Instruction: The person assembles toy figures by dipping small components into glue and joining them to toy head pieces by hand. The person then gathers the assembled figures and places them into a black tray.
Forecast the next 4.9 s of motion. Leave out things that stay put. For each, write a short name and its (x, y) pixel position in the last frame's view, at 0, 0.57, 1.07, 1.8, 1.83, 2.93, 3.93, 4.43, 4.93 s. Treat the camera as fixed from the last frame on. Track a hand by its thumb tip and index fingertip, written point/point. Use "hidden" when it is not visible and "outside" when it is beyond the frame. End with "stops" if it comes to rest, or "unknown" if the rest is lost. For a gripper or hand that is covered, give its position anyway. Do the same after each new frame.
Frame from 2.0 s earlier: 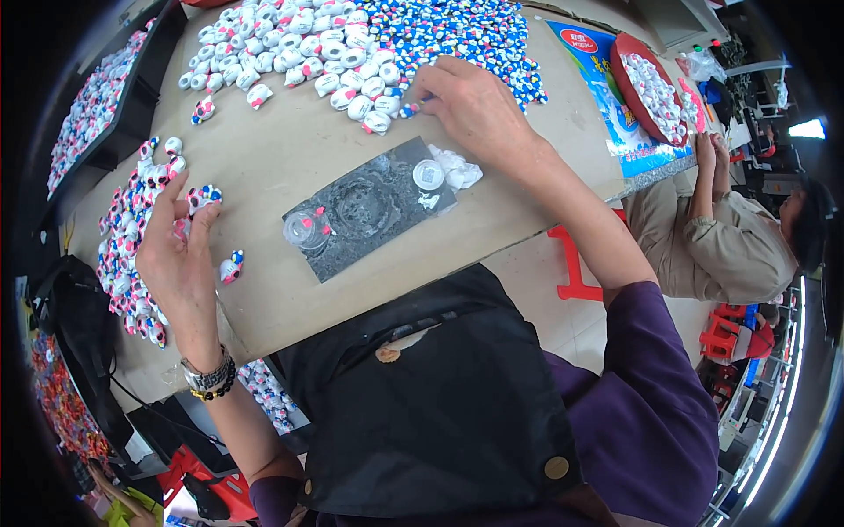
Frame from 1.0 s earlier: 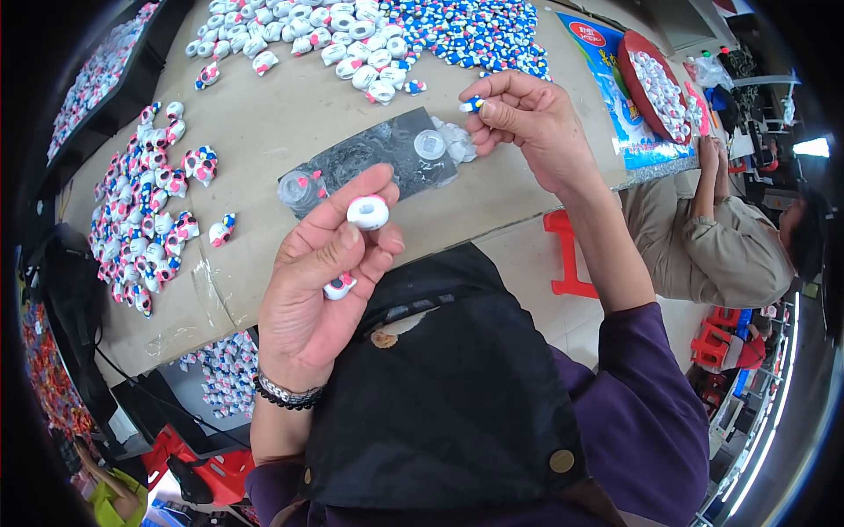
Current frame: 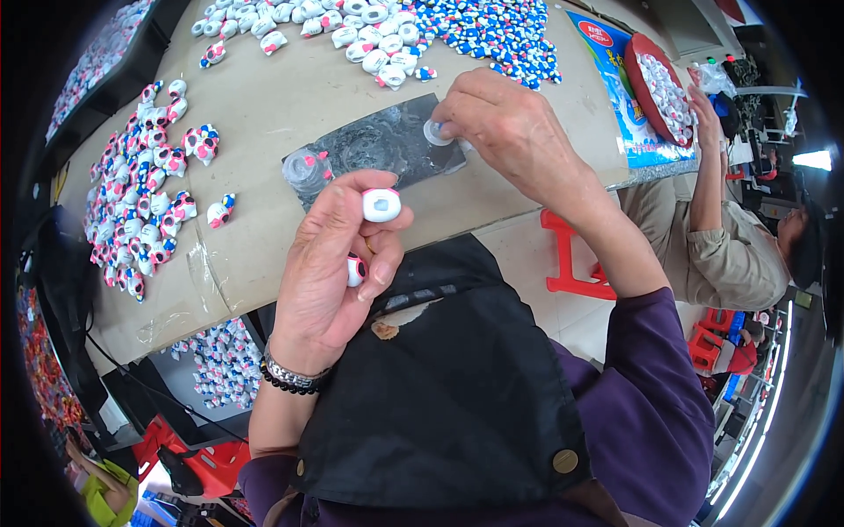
white toy head with pink bow: (381, 204) (418, 160) (412, 159) (382, 161) (364, 152) (255, 134) stops
white toy head with pink bow: (355, 271) (392, 229) (395, 228) hidden hidden (300, 159) (383, 186) (410, 165) (409, 156)
small blue toy body: hidden (469, 113) (452, 146) (418, 144) (401, 140) (242, 143) stops
small blue toy body: hidden hidden hidden hidden hidden (477, 100) (439, 131) (471, 106) (440, 145)
left hand: (337, 189)/(386, 174) (411, 159)/(413, 134) (412, 162)/(408, 140) (394, 167)/(376, 140) (373, 159)/(355, 134) (282, 172)/(305, 127) (354, 192)/(385, 163) (397, 153)/(416, 131) (395, 160)/(395, 134)
right hand: (456, 130)/(450, 121) (472, 110)/(463, 112) (452, 143)/(449, 141) (430, 147)/(426, 138) (430, 132)/(424, 118) (486, 98)/(478, 88) (459, 128)/(453, 119) (480, 102)/(471, 97) (448, 147)/(448, 135)

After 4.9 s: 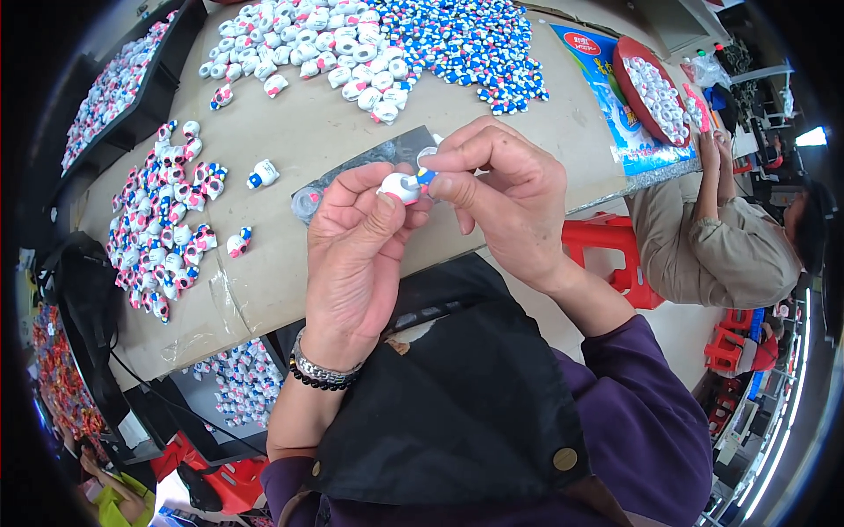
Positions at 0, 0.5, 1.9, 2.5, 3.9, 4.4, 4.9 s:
white toy head with pink bow: (400, 188) (404, 224) (181, 288) hidden hidden hidden hidden
small blue toy body: (425, 177) (423, 220) (184, 273) hidden hidden hidden hidden
white toy head with pink bow: hidden hidden (240, 72) (251, 61) hidden (186, 66) (166, 224)
white toy head with pink bow: hidden hidden (254, 67) (254, 67) (244, 66) (204, 31) (209, 132)
left hand: (386, 194)/(386, 169) (412, 231)/(400, 204) (182, 286)/(168, 277) (179, 252)/(156, 240) (240, 268)/(229, 267) (223, 289)/(209, 291) (175, 275)/(196, 213)
right hand: (433, 178)/(431, 167) (425, 217)/(432, 214) (272, 63)/(265, 58) (257, 57)/(247, 47) (237, 71)/(222, 70) (177, 60)/(172, 46) (166, 193)/(148, 143)

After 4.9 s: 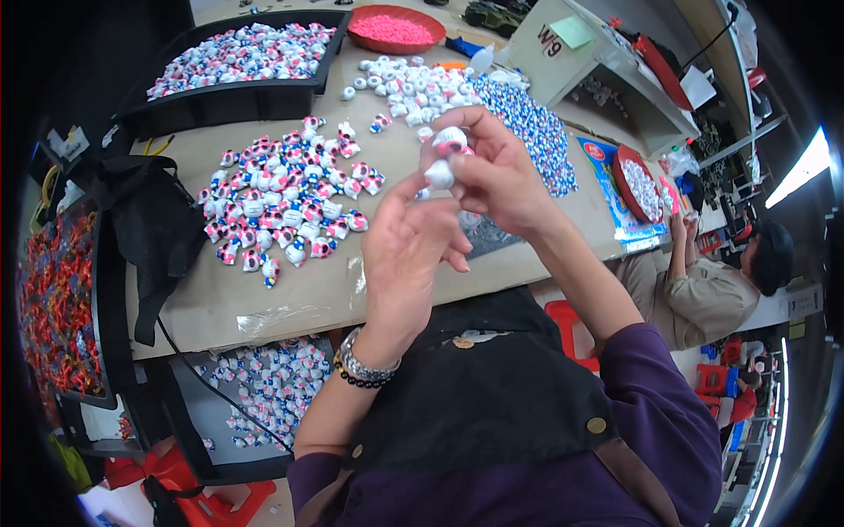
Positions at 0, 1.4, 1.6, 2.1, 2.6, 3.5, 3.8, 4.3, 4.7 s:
white toy head with pink bow: (439, 174) (522, 236) (530, 231) (440, 202) (429, 181) (410, 146) (512, 242) (515, 261) (513, 275)
white toy head with pink bow: (450, 141) hidden (509, 228) hidden hidden (390, 129) (486, 228) (495, 244) (496, 263)
small blue toy body: hidden hidden hidden (544, 184) (545, 183) (544, 175) (554, 183) (559, 207) (537, 213)
left hand: (444, 206)/(435, 183) (466, 176)/(522, 201) (513, 194)/(538, 209) (449, 157)/(452, 180) (346, 100)/(332, 100) (431, 118)/(430, 104) (508, 201)/(518, 209) (519, 222)/(519, 216) (519, 243)/(517, 244)
right hand: (460, 157)/(441, 120) (541, 243)/(523, 201) (594, 205)/(565, 178) (546, 189)/(544, 171) (549, 189)/(548, 176) (552, 181)/(550, 170) (556, 187)/(552, 180) (559, 210)/(554, 198) (542, 216)/(542, 206)

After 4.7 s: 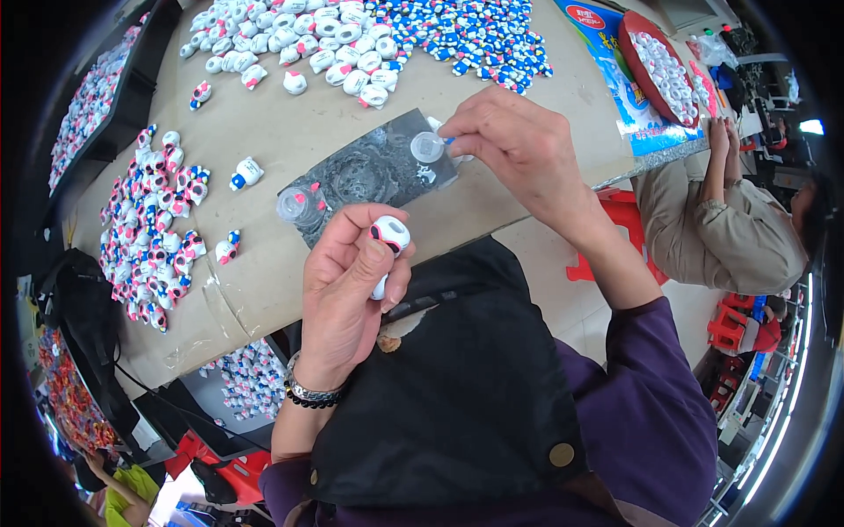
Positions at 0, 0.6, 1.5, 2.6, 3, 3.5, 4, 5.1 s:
white toy head with pink bow: (380, 286) hidden hidden hidden (348, 254) (372, 232) (365, 231) (375, 235)
white toy head with pink bow: (389, 235) (379, 224) (395, 197) (195, 221) hidden hidden hidden hidden
small blue toy body: (447, 140) (436, 156) (416, 189) (200, 212) hidden hidden hidden hidden
small blue toy body: hidden hidden hidden hidden (456, 122) (445, 133) (437, 139) hidden
left hand: (377, 233)/(397, 216) (380, 230)/(384, 203) (407, 206)/(391, 178) (189, 230)/(167, 211) (344, 260)/(341, 217) (360, 240)/(374, 199) (348, 248)/(364, 196) (355, 251)/(372, 199)
right hand: (461, 141)/(452, 126) (447, 151)/(445, 143) (425, 189)/(421, 175) (484, 65)/(483, 59) (465, 124)/(458, 113) (456, 138)/(452, 126) (462, 140)/(447, 131) (454, 147)/(449, 144)

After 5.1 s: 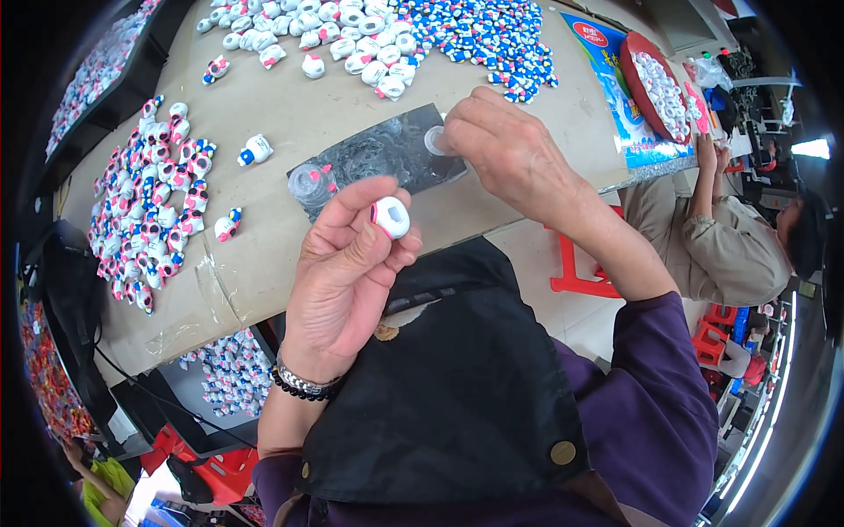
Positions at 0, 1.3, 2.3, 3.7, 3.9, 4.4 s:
white toy head with pink bow: (390, 217) (422, 187) (363, 121) (333, 307) (341, 285) (380, 261)
small blue toy body: hidden (445, 186) (388, 114) hidden hidden hidden
blue glue tube: hidden outside outside outside (512, 162) (462, 222)
left hand: (371, 230)/(388, 183) (430, 202)/(417, 168) (359, 146)/(327, 123) (309, 270)/(322, 261) (396, 268)/(387, 234) (434, 239)/(431, 226)
right hand: (465, 144)/(461, 140) (449, 182)/(455, 177) (439, 100)/(426, 74) outside (545, 147)/(530, 125) (474, 226)/(478, 205)

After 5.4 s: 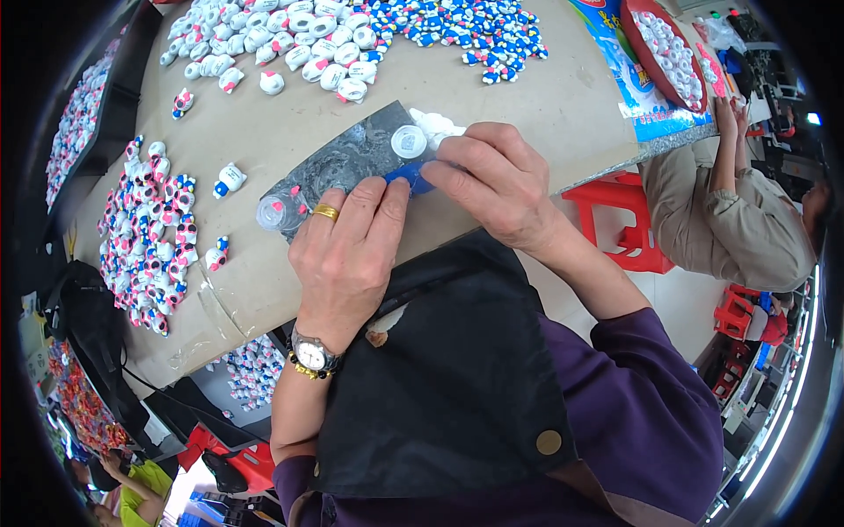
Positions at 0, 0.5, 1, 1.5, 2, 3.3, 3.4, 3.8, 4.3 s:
blue glue tube: (411, 178) (416, 175) (423, 174) (416, 173) (418, 174) (426, 165) (427, 166) (419, 170) (420, 169)

